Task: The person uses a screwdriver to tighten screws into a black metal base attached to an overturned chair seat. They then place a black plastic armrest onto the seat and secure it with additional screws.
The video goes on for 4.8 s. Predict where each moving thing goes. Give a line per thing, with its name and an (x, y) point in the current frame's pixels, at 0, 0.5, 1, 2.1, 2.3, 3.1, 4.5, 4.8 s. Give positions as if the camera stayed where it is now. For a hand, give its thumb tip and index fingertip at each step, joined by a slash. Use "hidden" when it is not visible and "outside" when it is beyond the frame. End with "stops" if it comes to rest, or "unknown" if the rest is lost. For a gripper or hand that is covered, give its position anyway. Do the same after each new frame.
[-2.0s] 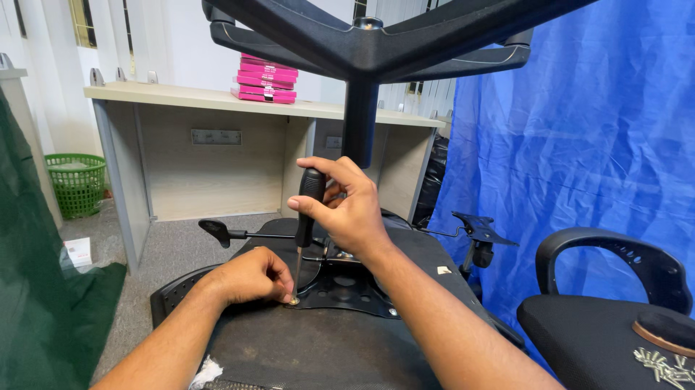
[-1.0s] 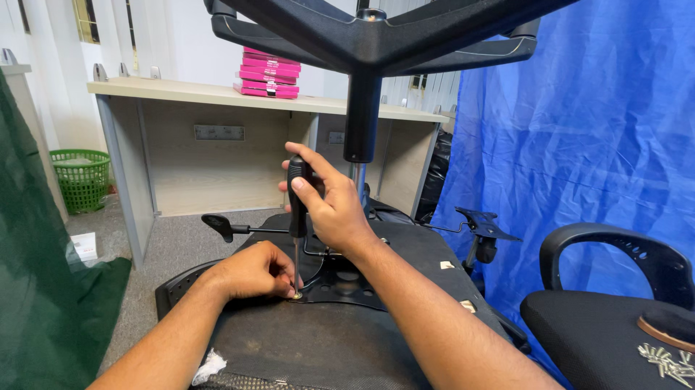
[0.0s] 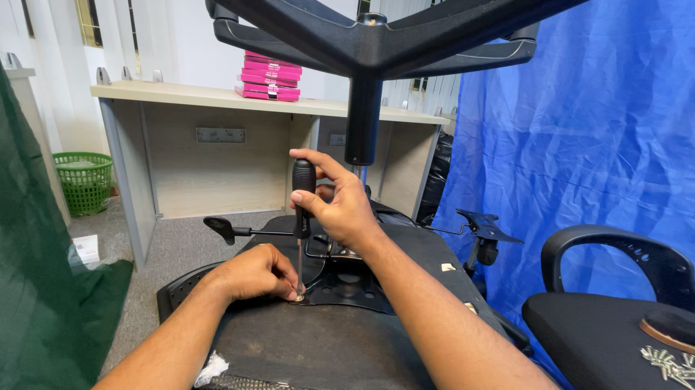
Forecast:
right hand: (293, 198)/(293, 153) (303, 204)/(301, 149) (303, 202)/(318, 158) (309, 180)/(321, 158) (319, 181)/(319, 157) (315, 173)/(317, 159) (297, 186)/(304, 155) (299, 182)/(302, 150)

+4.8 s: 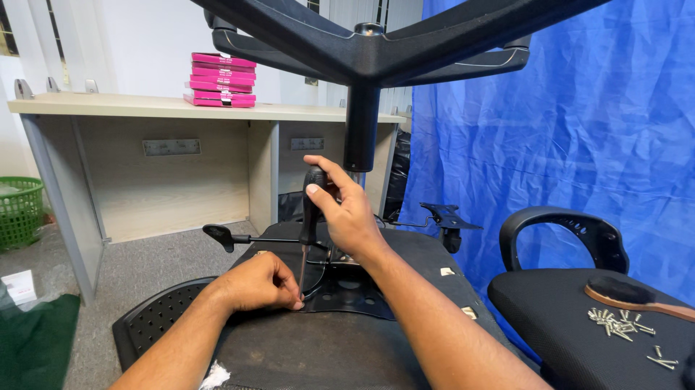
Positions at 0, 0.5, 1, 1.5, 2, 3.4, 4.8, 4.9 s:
left hand: (298, 307)/(297, 303) (303, 308)/(287, 307) (305, 309)/(290, 307) (302, 309)/(284, 309) (298, 307)/(286, 309) (294, 306)/(285, 307) (302, 307)/(280, 304) (302, 308)/(280, 304)
right hand: (306, 189)/(305, 157) (303, 201)/(309, 162) (323, 186)/(321, 161) (309, 192)/(306, 160) (310, 187)/(300, 158) (316, 195)/(320, 158) (295, 197)/(311, 162) (296, 198)/(312, 162)

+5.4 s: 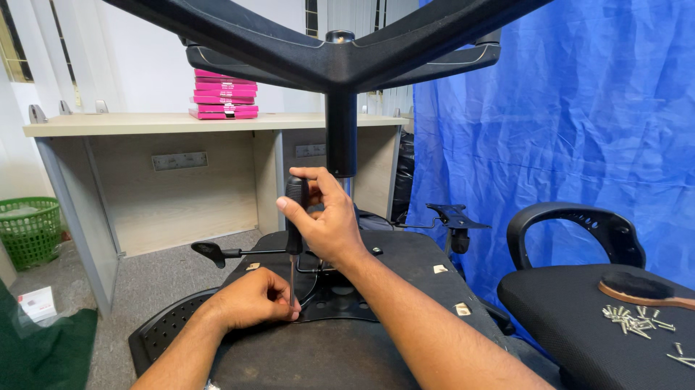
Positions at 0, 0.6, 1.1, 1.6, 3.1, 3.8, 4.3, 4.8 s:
left hand: (292, 315)/(275, 315) (288, 312)/(275, 315) (290, 315)/(277, 317) (290, 317)/(286, 316) (296, 316)/(284, 316) (290, 314)/(275, 314) (289, 315)/(293, 313) (288, 314)/(279, 316)
right hand: (284, 202)/(293, 174) (280, 202)/(288, 171) (287, 198)/(285, 171) (292, 192)/(282, 168) (292, 200)/(285, 168) (291, 204)/(284, 168) (290, 191)/(280, 165) (285, 200)/(295, 175)

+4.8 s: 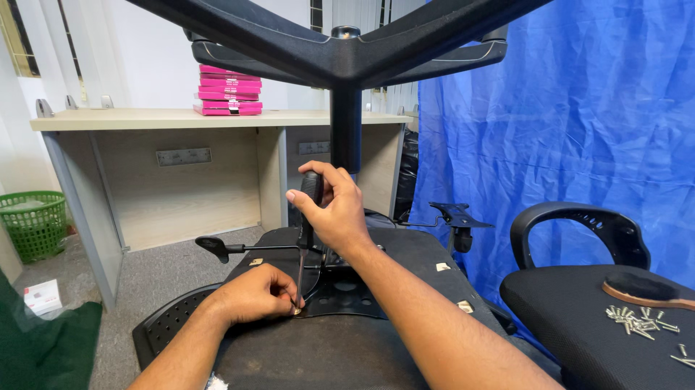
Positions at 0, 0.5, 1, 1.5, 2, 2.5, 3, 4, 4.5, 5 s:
black-handled screwdriver: (306, 231) (305, 230) (299, 230) (293, 231) (292, 232) (299, 232) (301, 233) (310, 232) (296, 232) (294, 233)
left hand: (292, 310)/(282, 311) (291, 310)/(284, 311) (288, 308)/(285, 311) (284, 308)/(283, 310) (283, 300)/(293, 309) (297, 314)/(284, 313) (294, 314)/(299, 299) (292, 310)/(296, 298) (290, 309)/(298, 299) (290, 310)/(287, 311)
right hand: (291, 196)/(300, 172) (306, 193)/(302, 164) (304, 195)/(296, 164) (288, 200)/(283, 164) (281, 210)/(280, 169) (304, 189)/(291, 164) (290, 195)/(294, 170) (297, 196)/(309, 174) (293, 196)/(289, 166) (296, 190)/(284, 165)

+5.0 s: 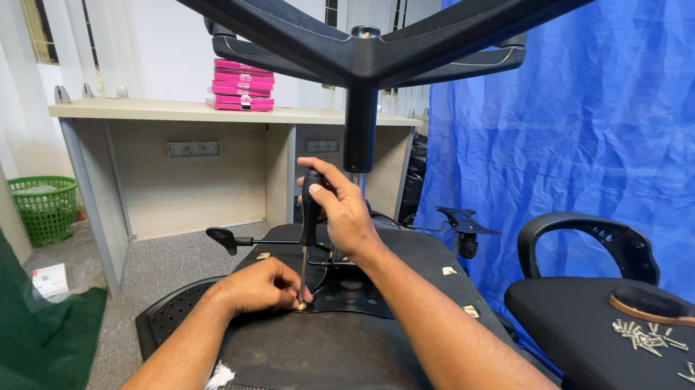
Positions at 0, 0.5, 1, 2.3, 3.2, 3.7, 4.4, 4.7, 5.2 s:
black-handled screwdriver: (308, 227) (311, 232) (353, 207) (547, 280) stops
brass-coloured screw: (301, 307) (303, 307) (302, 306) (351, 281) stops
black plastic loop armrest: hidden hidden hidden hidden (252, 275) (263, 327) (293, 332) (286, 317) (280, 260)
left hand: (295, 306)/(292, 307) (297, 309)/(289, 308) (296, 309)/(305, 304) (273, 280)/(270, 253) (271, 279)/(274, 293) (271, 349)/(270, 350) (275, 296)/(272, 295) (319, 301)/(318, 296) (312, 243)/(309, 242)
right hand: (309, 187)/(299, 162) (290, 199)/(303, 176) (354, 162)/(362, 148) (439, 249)/(451, 245) (396, 235)/(405, 238) (399, 235)/(404, 242) (403, 234)/(408, 240) (405, 238)/(414, 240) (403, 240)/(421, 246)

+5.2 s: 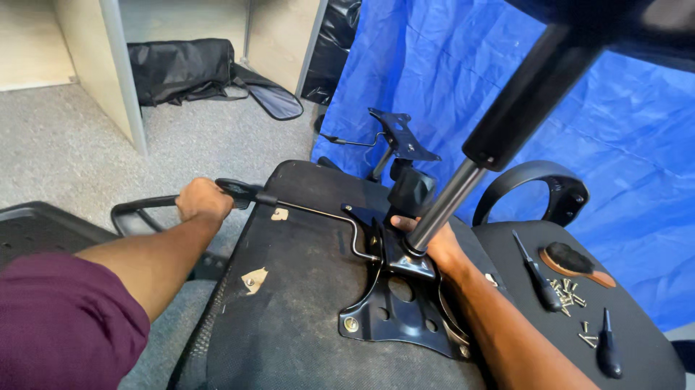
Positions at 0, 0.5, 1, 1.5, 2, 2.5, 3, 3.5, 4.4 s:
black plastic loop armrest: (174, 222) (201, 249) (203, 247) (194, 253) (187, 256) (219, 215) (217, 218) (216, 275) (276, 337)
left hand: (227, 193)/(220, 189) (204, 201)/(189, 196) (175, 232)/(153, 238) (179, 229)/(171, 242) (179, 228)/(179, 234) (212, 217)/(214, 211) (221, 136)/(228, 157) (182, 225)/(184, 237) (260, 367)/(237, 295)
right hand: (395, 220)/(414, 227) (400, 222)/(419, 223) (404, 213)/(406, 211) (399, 204)/(397, 203) (390, 200)/(386, 202) (395, 211)/(397, 210) (385, 206)/(396, 209) (389, 205)/(396, 202) (384, 203)/(386, 197)

